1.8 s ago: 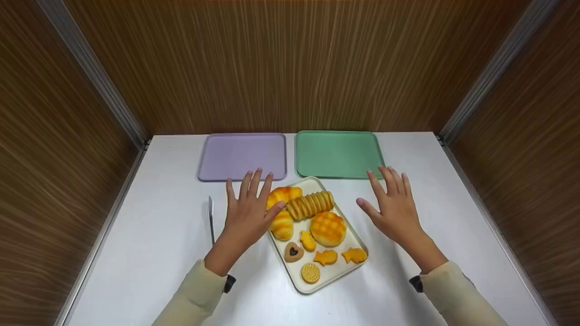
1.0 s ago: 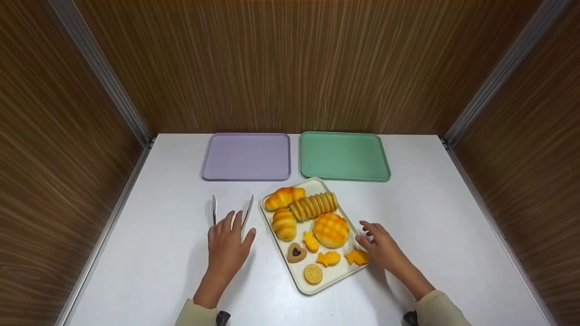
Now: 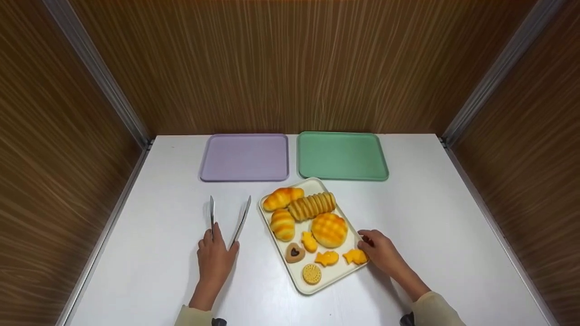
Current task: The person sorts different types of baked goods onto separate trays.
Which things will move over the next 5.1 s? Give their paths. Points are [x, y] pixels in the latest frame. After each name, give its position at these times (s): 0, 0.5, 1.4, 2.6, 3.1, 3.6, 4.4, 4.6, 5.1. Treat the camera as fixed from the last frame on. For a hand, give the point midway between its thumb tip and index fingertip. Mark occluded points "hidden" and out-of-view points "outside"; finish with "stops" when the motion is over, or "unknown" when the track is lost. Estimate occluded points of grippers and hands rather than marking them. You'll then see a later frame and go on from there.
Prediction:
metal tongs: [227, 223] [227, 222] [230, 219] [249, 212] [255, 209] [255, 208] stops
left hand: [231, 230] [227, 231] [225, 228] [241, 219] [247, 216] [247, 215] stops

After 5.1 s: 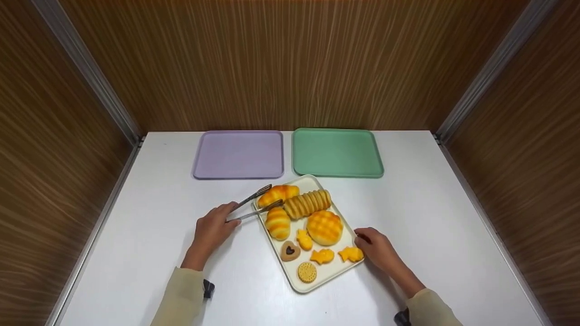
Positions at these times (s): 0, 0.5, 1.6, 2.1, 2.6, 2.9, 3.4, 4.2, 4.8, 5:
metal tongs: [253, 206] [248, 204] [239, 175] [245, 172] [245, 174] [247, 182] [256, 204] [275, 210] stops
golden croissant: [278, 195] [275, 193] [262, 161] stops
left hand: [244, 210] [240, 210] [236, 183] [241, 179] [240, 181] [241, 189] [250, 209] [268, 213] stops

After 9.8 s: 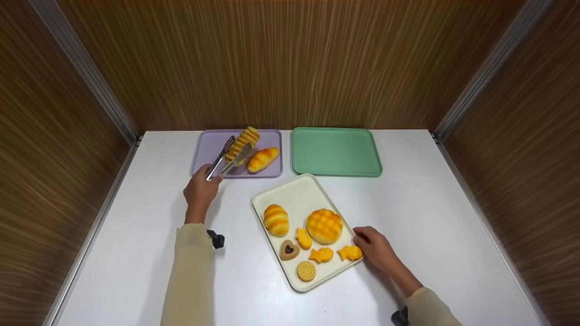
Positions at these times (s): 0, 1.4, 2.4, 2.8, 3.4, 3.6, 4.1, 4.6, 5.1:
metal tongs: hidden [237, 153] [254, 200] [256, 217] [255, 230] [254, 230] [254, 229] [254, 227] [246, 219]
small striped oval roll: [276, 220] [276, 220] [276, 220] [276, 220] [276, 220] [276, 220] [277, 219] [277, 217] [269, 207]

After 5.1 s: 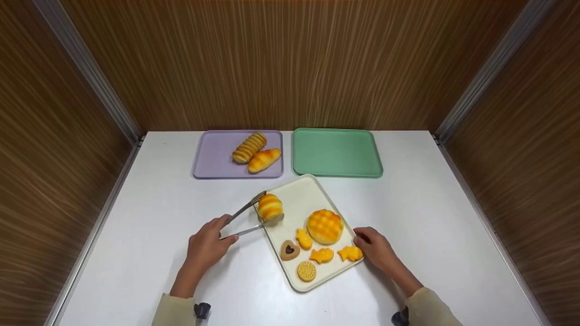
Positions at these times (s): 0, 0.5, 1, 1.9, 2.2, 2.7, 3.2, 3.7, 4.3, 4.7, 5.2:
metal tongs: [246, 219] [230, 206] [217, 191] [208, 177] [208, 176] [209, 179] [208, 186] [209, 190] [244, 207] [273, 221] [291, 231]
small striped oval roll: [270, 207] [251, 192] [237, 177] [221, 164] stops
left hand: [240, 224] [225, 211] [215, 198] [204, 187] [205, 184] [206, 187] [206, 195] [206, 201] [239, 214] [266, 225] [283, 234]

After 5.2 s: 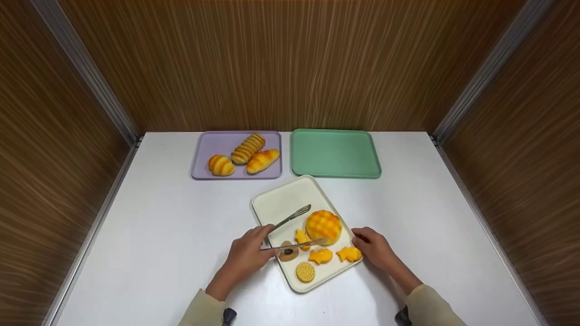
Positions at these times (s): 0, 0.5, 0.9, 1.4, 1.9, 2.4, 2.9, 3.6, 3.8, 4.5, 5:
metal tongs: [290, 232] [296, 233] [301, 230] [303, 230] [294, 222] [264, 198] [236, 181] [216, 157] [213, 154] [218, 149] [218, 149]
round crosshatched bun: [324, 227] [324, 227] [324, 226] [326, 224] [319, 214] [287, 185] [258, 163] [229, 141] [223, 140] stops
left hand: [282, 235] [288, 233] [292, 230] [295, 230] [287, 222] [258, 202] [234, 184] [214, 165] [212, 162] [219, 158] [218, 158]

